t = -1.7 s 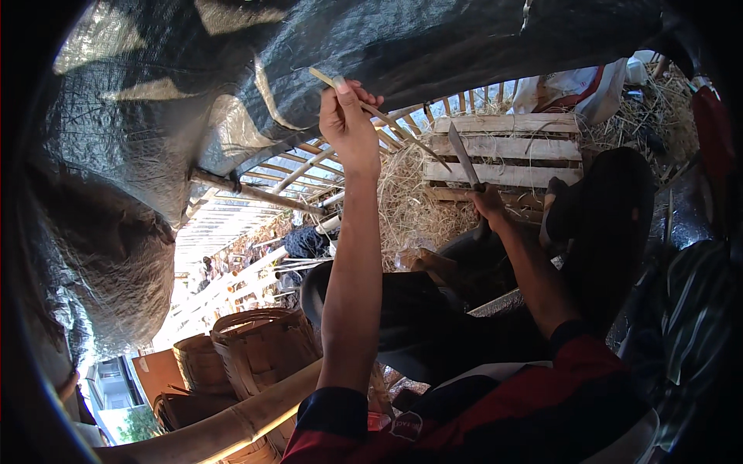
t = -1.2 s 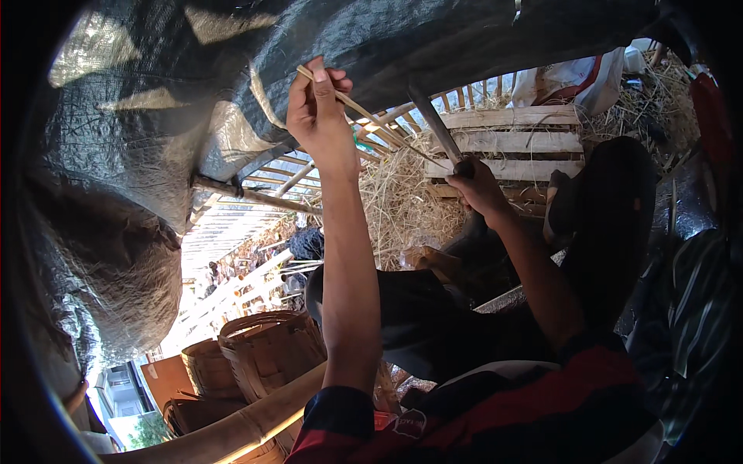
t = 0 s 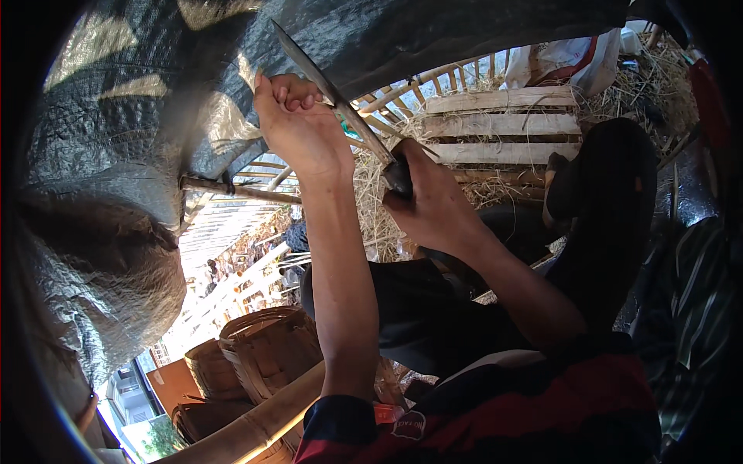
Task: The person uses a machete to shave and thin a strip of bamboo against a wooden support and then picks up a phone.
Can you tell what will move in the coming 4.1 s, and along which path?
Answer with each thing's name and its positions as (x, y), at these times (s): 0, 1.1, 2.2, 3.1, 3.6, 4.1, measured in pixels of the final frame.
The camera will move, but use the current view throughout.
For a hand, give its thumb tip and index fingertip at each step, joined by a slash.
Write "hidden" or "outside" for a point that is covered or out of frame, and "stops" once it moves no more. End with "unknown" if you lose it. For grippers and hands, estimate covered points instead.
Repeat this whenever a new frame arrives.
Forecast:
machete with dark handle: (353, 119) (341, 137) (365, 119) (374, 108) (378, 104) (410, 126)
thin bamboo strip: (369, 121) (374, 139) (397, 116) (394, 116) (400, 111) (404, 104)
left hand: (256, 82)/(279, 101) (256, 113)/(270, 133) (271, 87)/(296, 108) (259, 89)/(297, 101) (263, 80)/(302, 94) (267, 72)/(306, 87)
right hand: (388, 195)/(396, 160) (389, 215)/(395, 184) (420, 203)/(426, 166) (422, 189)/(430, 159) (422, 182)/(431, 153) (436, 192)/(447, 170)

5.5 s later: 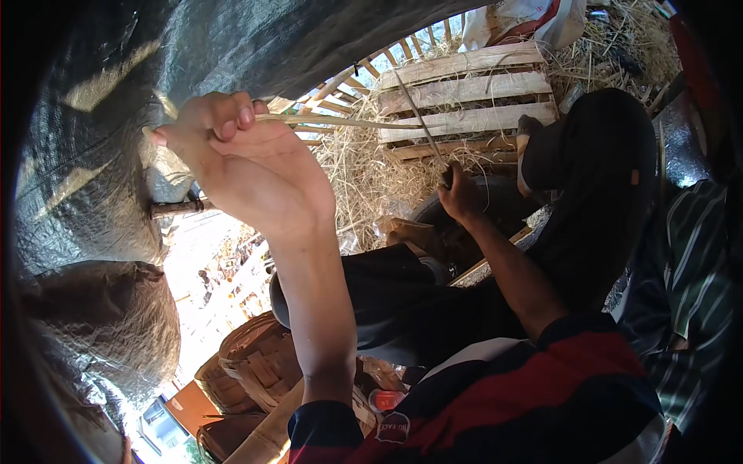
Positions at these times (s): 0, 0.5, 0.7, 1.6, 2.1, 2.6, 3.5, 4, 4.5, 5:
machete with dark handle: (425, 130) (367, 102) (358, 97) (415, 115) (341, 99) (404, 110) (366, 128) (342, 128) (443, 164) (435, 147)
thin bamboo strip: (311, 119) (314, 123) (335, 120) (320, 118) (336, 99) (337, 99) (312, 114) (306, 123) (316, 103) (277, 114)
left hand: (154, 143)/(199, 131) (150, 139)/(224, 132) (162, 132)/(248, 136) (150, 153)/(232, 150) (163, 103)/(245, 117) (158, 108)/(246, 133) (154, 117)/(231, 137) (188, 102)/(226, 156) (199, 70)/(236, 123) (179, 103)/(221, 85)
right hand: (445, 182)/(454, 169) (405, 187)/(411, 163) (396, 194)/(405, 167) (424, 174)/(434, 160) (388, 187)/(397, 162) (422, 173)/(432, 161) (411, 177)/(419, 162) (390, 187)/(396, 180) (443, 201)/(448, 206) (443, 196)/(449, 202)

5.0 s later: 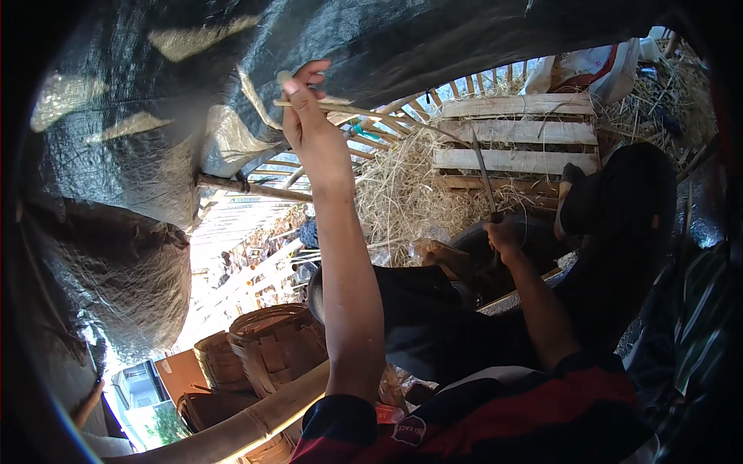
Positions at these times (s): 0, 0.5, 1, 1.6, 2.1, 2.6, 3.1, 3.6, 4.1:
machete with dark handle: (485, 180) (421, 107) (410, 108) (357, 126) (363, 130) (378, 141) (382, 138) (388, 121) (404, 129)
thin bamboo strip: (374, 115) (376, 131) (374, 152) (380, 156) (399, 170) (416, 178) (410, 182) (416, 168) (418, 157)
left hand: (288, 78)/(325, 75) (310, 95)/(338, 101) (316, 111)/(316, 99) (320, 113)/(317, 102) (332, 140)/(337, 129) (355, 148)/(351, 135) (340, 148)/(338, 135) (352, 132)/(347, 121) (354, 123)/(354, 112)
right hand: (485, 227)/(489, 234) (429, 194)/(441, 191) (424, 207)/(435, 199) (394, 237)/(410, 215) (388, 241)/(402, 212) (396, 250)/(414, 220) (417, 242)/(429, 219) (422, 224)/(434, 200) (430, 216)/(439, 201)

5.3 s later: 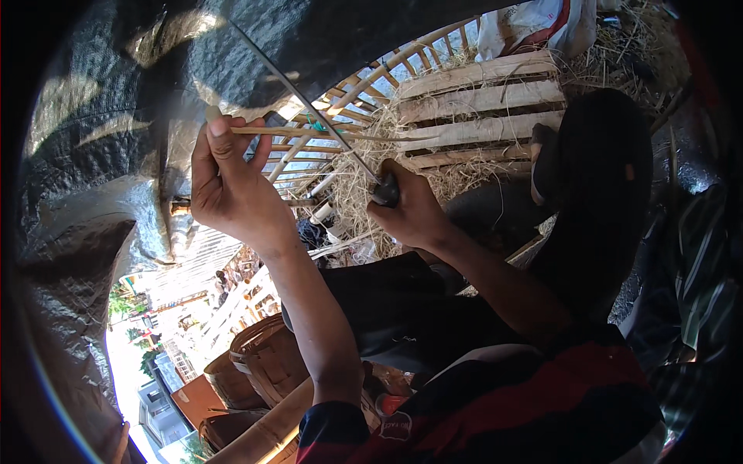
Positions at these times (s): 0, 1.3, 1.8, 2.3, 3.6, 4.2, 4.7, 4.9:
machete with dark handle: (322, 118) (402, 146) (269, 127) (311, 135) (325, 135) (349, 132) (406, 134) (369, 140)
thin bamboo strip: (323, 135) (311, 122) (308, 123) (309, 126) (312, 119) (330, 121) (330, 117) (327, 116)
left hand: (214, 121)/(231, 115) (191, 138)/(207, 134) (194, 150)/(219, 142) (191, 152)/(216, 150) (191, 139)/(207, 138) (237, 127)/(275, 139) (230, 123)/(272, 139) (226, 122)/(271, 135)
right hand: (374, 203)/(383, 191) (418, 185)/(423, 182) (342, 191)/(347, 178) (370, 184)/(377, 177) (387, 176)/(392, 169) (401, 176)/(405, 168) (428, 174)/(432, 172) (401, 173)/(407, 168)

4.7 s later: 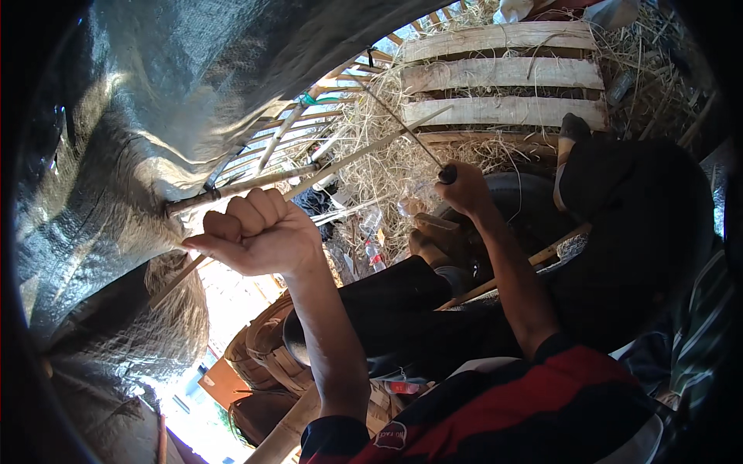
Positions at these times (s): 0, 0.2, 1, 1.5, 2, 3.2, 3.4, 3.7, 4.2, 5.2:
machete with dark handle: (409, 131) (362, 155) (391, 156) (314, 150) (283, 165) (302, 179) (382, 169) (339, 148) (385, 131) (381, 124)
thin bamboo strip: (302, 187) (297, 185) (298, 192) (296, 195) (303, 197) (293, 204) (291, 202) (294, 210) (297, 206) (289, 208)
left hand: (183, 245)/(238, 239) (179, 246)/(235, 237) (184, 243)/(237, 239) (177, 253)/(235, 239) (192, 296)/(247, 252) (195, 286)/(241, 252) (198, 263)/(238, 239) (201, 281)/(240, 249) (212, 270)/(251, 239) (190, 277)/(235, 252)
right hand: (434, 183)/(439, 178) (402, 197)/(410, 189) (417, 187)/(420, 180) (376, 207)/(386, 198) (356, 224)/(373, 216) (367, 218)/(382, 213) (398, 200)/(407, 197) (383, 200)/(395, 195) (414, 181)/(424, 178) (412, 177)/(426, 170)

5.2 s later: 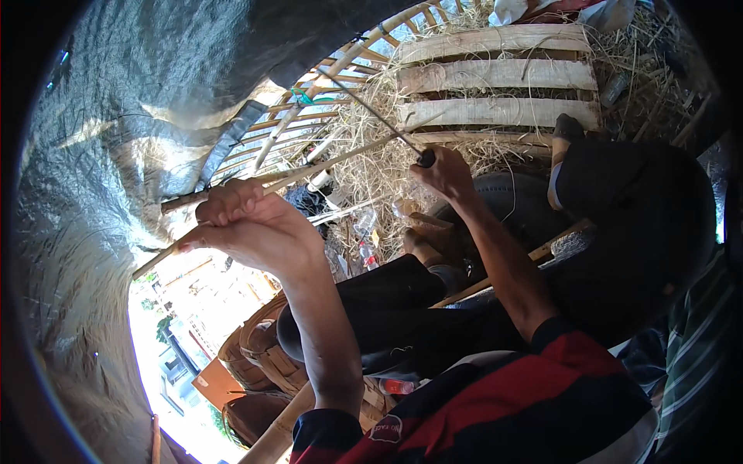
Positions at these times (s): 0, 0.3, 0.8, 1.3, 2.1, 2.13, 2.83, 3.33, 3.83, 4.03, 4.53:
machete with dark handle: (378, 117) (402, 134) (334, 131) (427, 141) (352, 129) (342, 131) (373, 114) (387, 110) (406, 109) (446, 116) (435, 123)
thin bamboo strip: (286, 182) (285, 180) (276, 176) (281, 169) (282, 173) (280, 174) (272, 162) (273, 151) (269, 143) (267, 145) (261, 145)
left hand: (178, 249)/(227, 225) (177, 245)/(227, 218) (167, 238)/(222, 213) (165, 225)/(215, 202) (161, 227)/(206, 209) (160, 227)/(205, 209) (160, 217)/(203, 193) (154, 202)/(202, 179) (155, 196)/(207, 169) (153, 200)/(203, 171) (150, 194)/(200, 170)
right hand: (409, 169)/(423, 164) (427, 171)/(437, 174) (394, 178)/(405, 172) (433, 177)/(441, 179) (391, 170)/(400, 165) (384, 171)/(393, 165) (410, 152)/(419, 152) (421, 151)/(430, 150) (442, 143)/(449, 142) (471, 144)/(480, 145) (458, 154)/(463, 153)

